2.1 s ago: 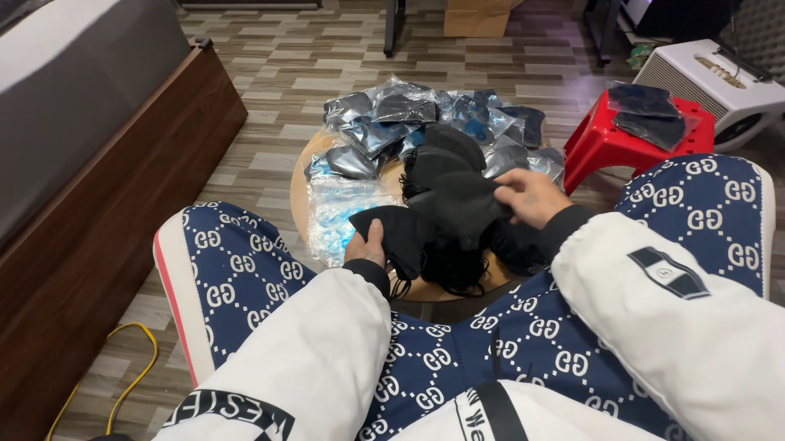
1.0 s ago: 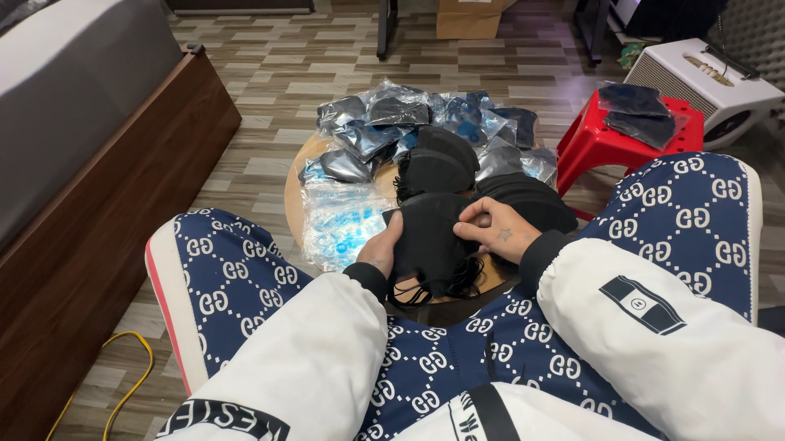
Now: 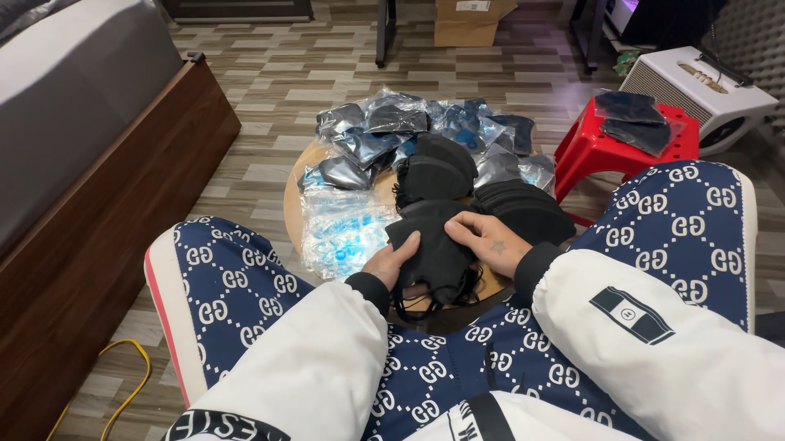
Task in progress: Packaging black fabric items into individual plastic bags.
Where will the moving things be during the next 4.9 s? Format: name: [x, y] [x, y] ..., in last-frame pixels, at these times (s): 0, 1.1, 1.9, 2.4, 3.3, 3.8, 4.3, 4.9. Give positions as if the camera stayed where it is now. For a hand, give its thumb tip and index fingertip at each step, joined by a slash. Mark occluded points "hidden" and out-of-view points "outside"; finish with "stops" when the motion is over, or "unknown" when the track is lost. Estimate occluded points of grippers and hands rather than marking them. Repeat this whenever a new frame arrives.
stack of black fabric masks: [429, 243] [394, 247] [395, 247] [387, 243] [417, 248] [432, 238] [433, 238] [407, 251]
black fabric mask: hidden [440, 222] [447, 221] [466, 214] [431, 239] hidden hidden hidden
left hand: [419, 229]/[413, 237] [379, 233]/[370, 239] [379, 233]/[369, 241] [370, 232]/[364, 238] [400, 196]/[401, 224] [387, 202]/[414, 210] [384, 207]/[414, 212] [391, 237]/[381, 245]
right hand: [449, 224]/[445, 234] [453, 253]/[454, 238] [480, 217]/[479, 201] [500, 198]/[501, 194] [460, 236]/[465, 233] [455, 223]/[446, 230] [454, 221]/[445, 231] [456, 243]/[459, 231]

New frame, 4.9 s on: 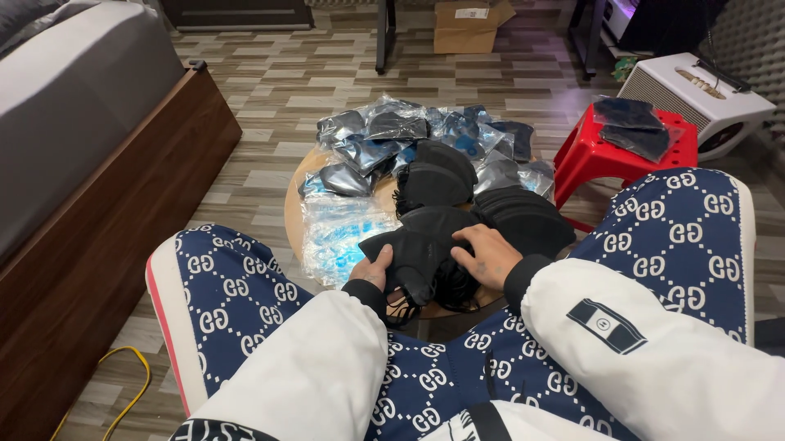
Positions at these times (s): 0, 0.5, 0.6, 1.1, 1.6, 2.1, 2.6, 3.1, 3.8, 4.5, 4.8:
stack of black fabric masks: [406, 257] [402, 256] [401, 256] [399, 254] [392, 244] [412, 254] [420, 252] [425, 244] [419, 253] [391, 253] [390, 253]
black fabric mask: [442, 228] [442, 228] [442, 228] [442, 231] [457, 237] [429, 247] [431, 244] hidden hidden hidden hidden
left hand: [389, 244]/[380, 251] [390, 241]/[374, 252] [390, 241]/[374, 252] [389, 236]/[376, 247] [382, 231]/[376, 239] [405, 239]/[405, 242] [405, 224]/[400, 238] [369, 201]/[396, 193] [409, 240]/[401, 245] [379, 240]/[367, 248] [379, 240]/[366, 248]
right hand: [455, 250]/[457, 237] [448, 259]/[449, 254] [448, 260]/[448, 254] [464, 235]/[465, 225] [488, 223]/[483, 213] [458, 245]/[461, 239] [455, 238]/[460, 228] [450, 226]/[438, 235] [439, 232]/[440, 238] [447, 262]/[449, 250] [446, 254]/[449, 247]

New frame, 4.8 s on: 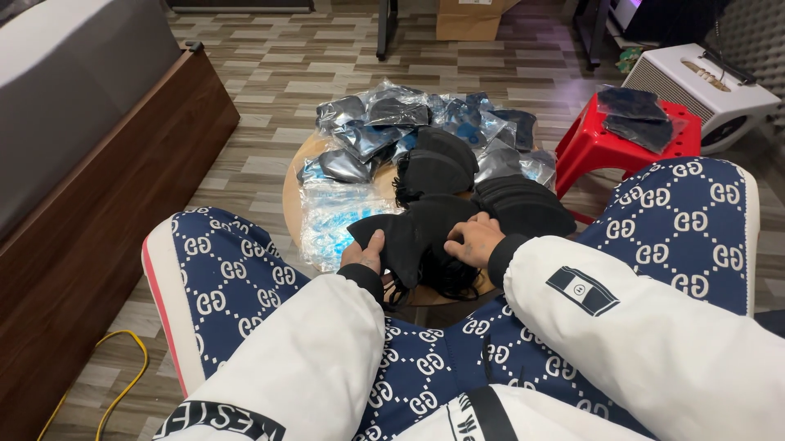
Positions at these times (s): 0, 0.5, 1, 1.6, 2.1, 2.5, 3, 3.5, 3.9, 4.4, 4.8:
stack of black fabric masks: [391, 243] [394, 243] [387, 238] [411, 246] [420, 246] [431, 244] [432, 239] [417, 242] [395, 241] stops
black fabric mask: [439, 218] [439, 218] [457, 208] [425, 241] [432, 240] hidden hidden hidden hidden hidden hidden
left hand: [380, 229]/[367, 237] [381, 230]/[370, 238] [377, 225]/[366, 233] [410, 225]/[404, 229] [407, 193]/[406, 221] [413, 206]/[412, 222] [385, 201]/[415, 197] [418, 230]/[404, 239] [383, 229]/[370, 237] stops
right hand: [447, 245]/[450, 238] [450, 239]/[457, 237] [493, 200]/[492, 186] [461, 234]/[460, 225] [463, 232]/[469, 226] [455, 221]/[451, 227] [453, 224]/[442, 237] [452, 226]/[455, 227] [452, 248]/[454, 231] [449, 248]/[449, 241] [467, 227]/[465, 217]

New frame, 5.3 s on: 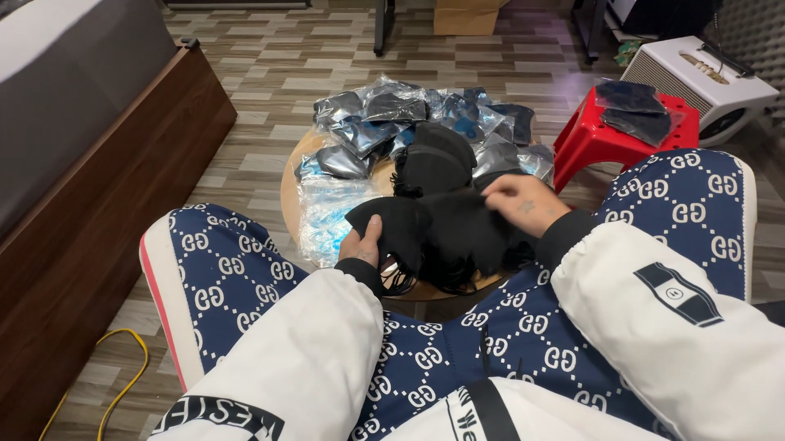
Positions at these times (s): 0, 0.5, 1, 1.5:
stack of black fabric masks: [390, 227] [412, 241] [423, 235] [429, 231]
black fabric mask: [464, 224] [426, 231] [431, 230] hidden
left hand: [376, 216]/[368, 224] [415, 222]/[408, 225] [417, 207]/[407, 218] [386, 195]/[406, 189]
right hand: [487, 199]/[483, 194] [454, 220]/[459, 219] [448, 210]/[450, 210] [450, 211]/[439, 223]

